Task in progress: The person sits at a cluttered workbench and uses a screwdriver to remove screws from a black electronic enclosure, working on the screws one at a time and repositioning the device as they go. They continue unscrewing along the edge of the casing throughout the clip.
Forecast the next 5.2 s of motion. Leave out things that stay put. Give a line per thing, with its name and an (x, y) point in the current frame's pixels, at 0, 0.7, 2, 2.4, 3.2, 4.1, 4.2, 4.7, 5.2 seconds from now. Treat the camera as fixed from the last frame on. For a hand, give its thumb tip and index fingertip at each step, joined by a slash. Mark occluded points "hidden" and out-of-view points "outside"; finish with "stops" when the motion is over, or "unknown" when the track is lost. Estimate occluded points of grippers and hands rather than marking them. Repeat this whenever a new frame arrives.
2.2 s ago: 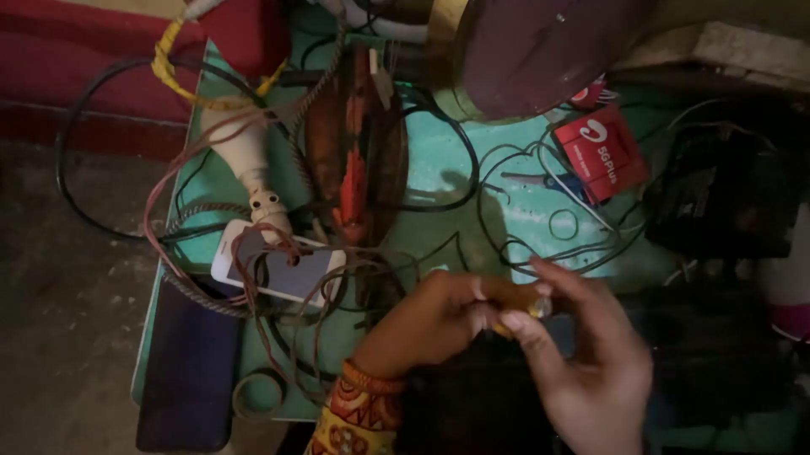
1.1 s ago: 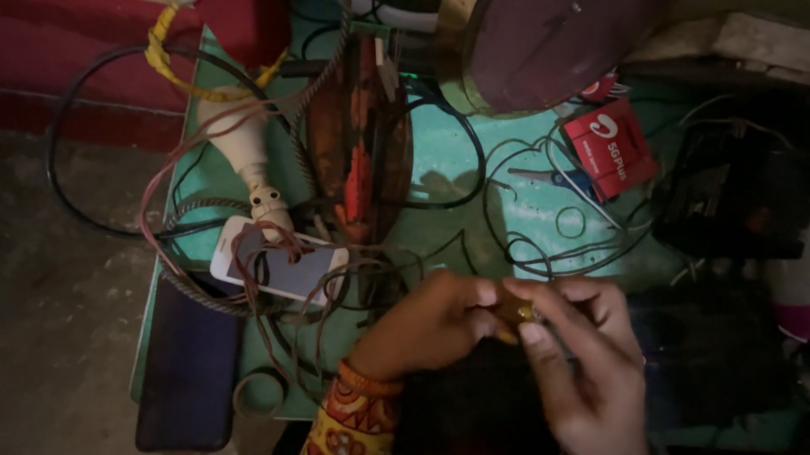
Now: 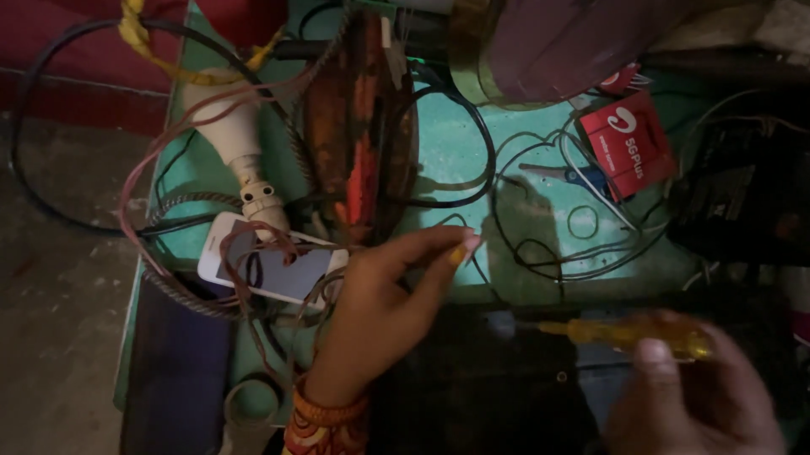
yellow tester screwdriver: (615, 332) (572, 327) (543, 292) (528, 301) (520, 318) (521, 312) (545, 311) (620, 348) (587, 353)
long black keyboard-like enclosure: (582, 379) (582, 379) (582, 379) (582, 379) (582, 379) (582, 379) (582, 379) (582, 379) (579, 362)
left hand: (461, 254)/(469, 232) (442, 248)/(457, 222) (456, 263)/(461, 219) (490, 325)/(500, 271) (490, 317)/(528, 301) (506, 345)/(539, 301) (505, 334)/(520, 285) (487, 330)/(486, 281) (490, 345)/(475, 304)
right hand: (645, 345)/(663, 325) (587, 330)/(613, 314) (531, 301)/(544, 274) (518, 310)/(520, 283) (514, 334)/(546, 295) (528, 324)/(549, 298) (541, 321)/(574, 302) (630, 350)/(623, 332) (603, 364)/(594, 349)

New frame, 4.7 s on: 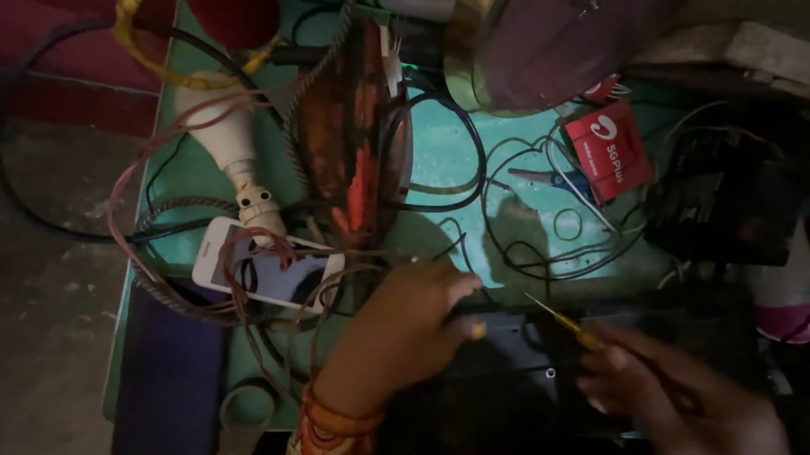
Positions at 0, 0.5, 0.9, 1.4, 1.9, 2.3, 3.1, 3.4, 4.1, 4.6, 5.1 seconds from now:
yellow tester screwdriver: (605, 350) (572, 354) (570, 350) (555, 352) (554, 343) (543, 331) hidden hidden (553, 339) (527, 323) (547, 323)
long black keyboard-like enclosure: (570, 369) (568, 365) (559, 364) (562, 364) (564, 358) (565, 364) (559, 356) (558, 359) (571, 364) (568, 362) (562, 357)
left hand: (482, 336)/(481, 287) (481, 349)/(466, 308) (483, 356)/(458, 322) (479, 354)/(460, 319) (485, 348)/(468, 314) (477, 354)/(468, 321) (480, 349)/(486, 305) (483, 351)/(469, 317) (487, 348)/(473, 310) (488, 351)/(476, 319) (484, 347)/(470, 318)
right hand: (615, 353)/(607, 334) (588, 366)/(578, 350) (586, 362)/(573, 344) (560, 366)/(556, 346) (537, 348)/(525, 345) (534, 340)/(524, 344) (559, 339)/(525, 306) (565, 345)/(543, 307) (547, 349)/(554, 332) (527, 331)/(547, 331) (527, 325)/(537, 320)

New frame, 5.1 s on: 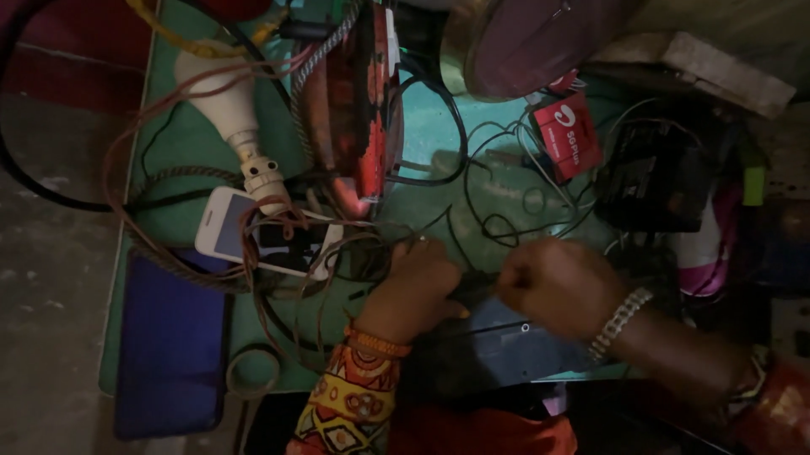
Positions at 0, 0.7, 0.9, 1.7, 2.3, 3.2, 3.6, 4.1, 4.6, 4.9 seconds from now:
yellow tester screwdriver: (518, 292) (544, 290) (517, 323) hidden hidden (569, 283) (633, 298) (550, 348) (528, 360) (544, 355)
long black keyboard-like enclosure: (526, 324) (527, 327) (531, 326) (520, 324) (524, 320) (531, 322) (545, 328) (564, 327) (595, 305) (597, 309)
left hand: (459, 318)/(447, 292) (456, 317)/(445, 283) (455, 319)/(442, 287) (457, 317)/(444, 290) (455, 311)/(450, 289) (459, 313)/(441, 280) (469, 320)/(458, 274) (480, 318)/(474, 273) (508, 306)/(506, 258) (512, 306)/(505, 260)
right hand: (500, 294)/(508, 290) (539, 303)/(532, 272) (529, 319)/(513, 314) (495, 280)/(497, 288) (507, 305)/(495, 299) (572, 312)/(571, 273) (635, 310)/(658, 301) (560, 345)/(561, 345) (545, 355)/(527, 335) (571, 356)/(550, 343)

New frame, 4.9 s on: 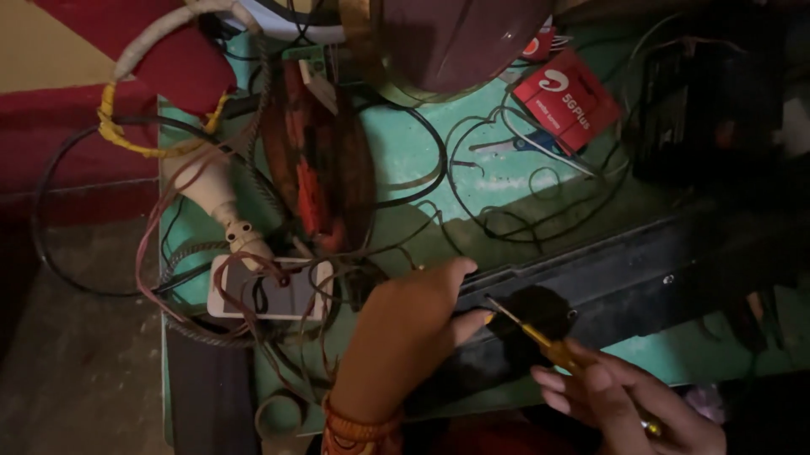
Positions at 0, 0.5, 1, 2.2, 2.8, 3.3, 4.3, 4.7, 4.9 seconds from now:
yellow tester screwdriver: (572, 364) (561, 362) (583, 353) (611, 378) (564, 398) (569, 389) (548, 362) (536, 353) (527, 347)
long black keyboard-like enclosure: (590, 303) (589, 309) (563, 329) (575, 331) (580, 332) (575, 325) (576, 306) (563, 307) (558, 309)
left hand: (486, 321)/(469, 272) (486, 323)/(471, 268) (476, 289)/(431, 319) (464, 365)/(471, 297) (473, 361)/(475, 296) (474, 357)/(485, 330) (472, 345)/(460, 321) (461, 332)/(440, 317) (450, 331)/(439, 319)
right hand: (601, 361)/(583, 348) (602, 357)/(576, 346) (623, 353)/(600, 340) (632, 372)/(593, 390) (588, 394)/(575, 381) (609, 394)/(595, 378) (562, 388)/(560, 349) (533, 351)/(538, 389) (532, 348)/(532, 373)

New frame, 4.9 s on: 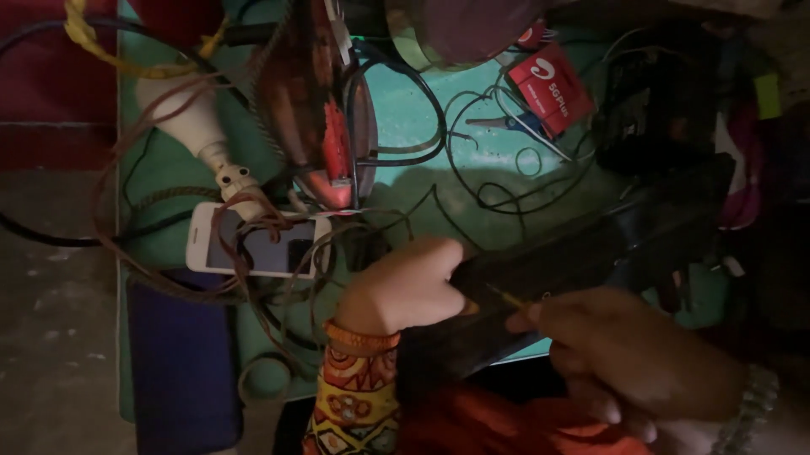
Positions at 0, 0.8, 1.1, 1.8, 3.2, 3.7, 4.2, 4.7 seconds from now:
yellow tester screwdriver: (529, 311) (525, 298) (527, 311) (535, 330) (528, 296) (523, 295) (534, 319) (539, 340)
long black keyboard-like enclosure: (559, 276) (552, 279) (557, 280) (564, 275) (573, 268) (568, 272) (575, 277) (580, 277)
left hand: (454, 297)/(441, 286) (454, 300)/(444, 280) (464, 313)/(453, 296) (473, 303)/(456, 288) (468, 271)/(454, 270) (461, 274)/(448, 271) (476, 290)/(476, 271) (472, 287)/(474, 272)
right hand: (537, 311)/(530, 335) (565, 318)/(522, 284) (565, 347)/(526, 308) (556, 337)/(538, 328) (540, 292)/(519, 310) (540, 334)/(517, 288) (542, 353)/(526, 299) (559, 341)/(537, 336)

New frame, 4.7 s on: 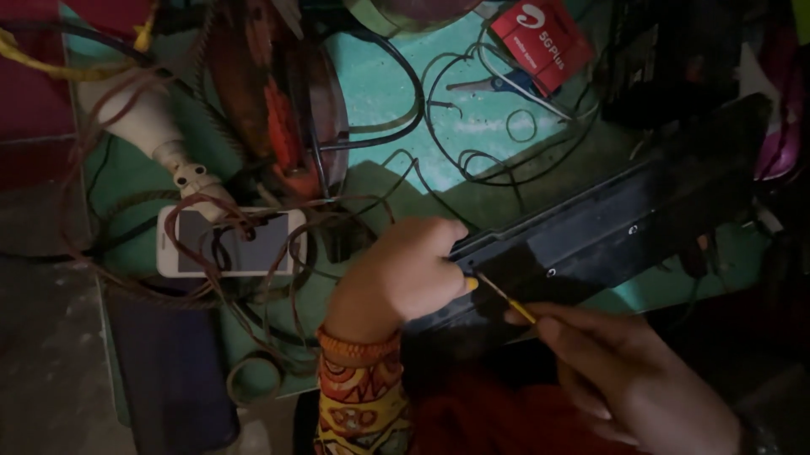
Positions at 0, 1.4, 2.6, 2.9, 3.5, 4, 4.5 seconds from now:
yellow tester screwdriver: (532, 320) (536, 295) (536, 307) stops
left hand: (448, 273)/(453, 254) (450, 267)/(439, 259) (476, 286)/(466, 244) (471, 285)/(454, 268) (470, 286)/(455, 272) (469, 288)/(455, 271) (452, 279)/(447, 269)
right hand: (551, 321)/(531, 315) (544, 276)/(511, 303) (540, 323)/(528, 296) (554, 306)/(532, 304) (547, 298)/(523, 316) (545, 292)/(522, 312) (540, 293)/(514, 319)

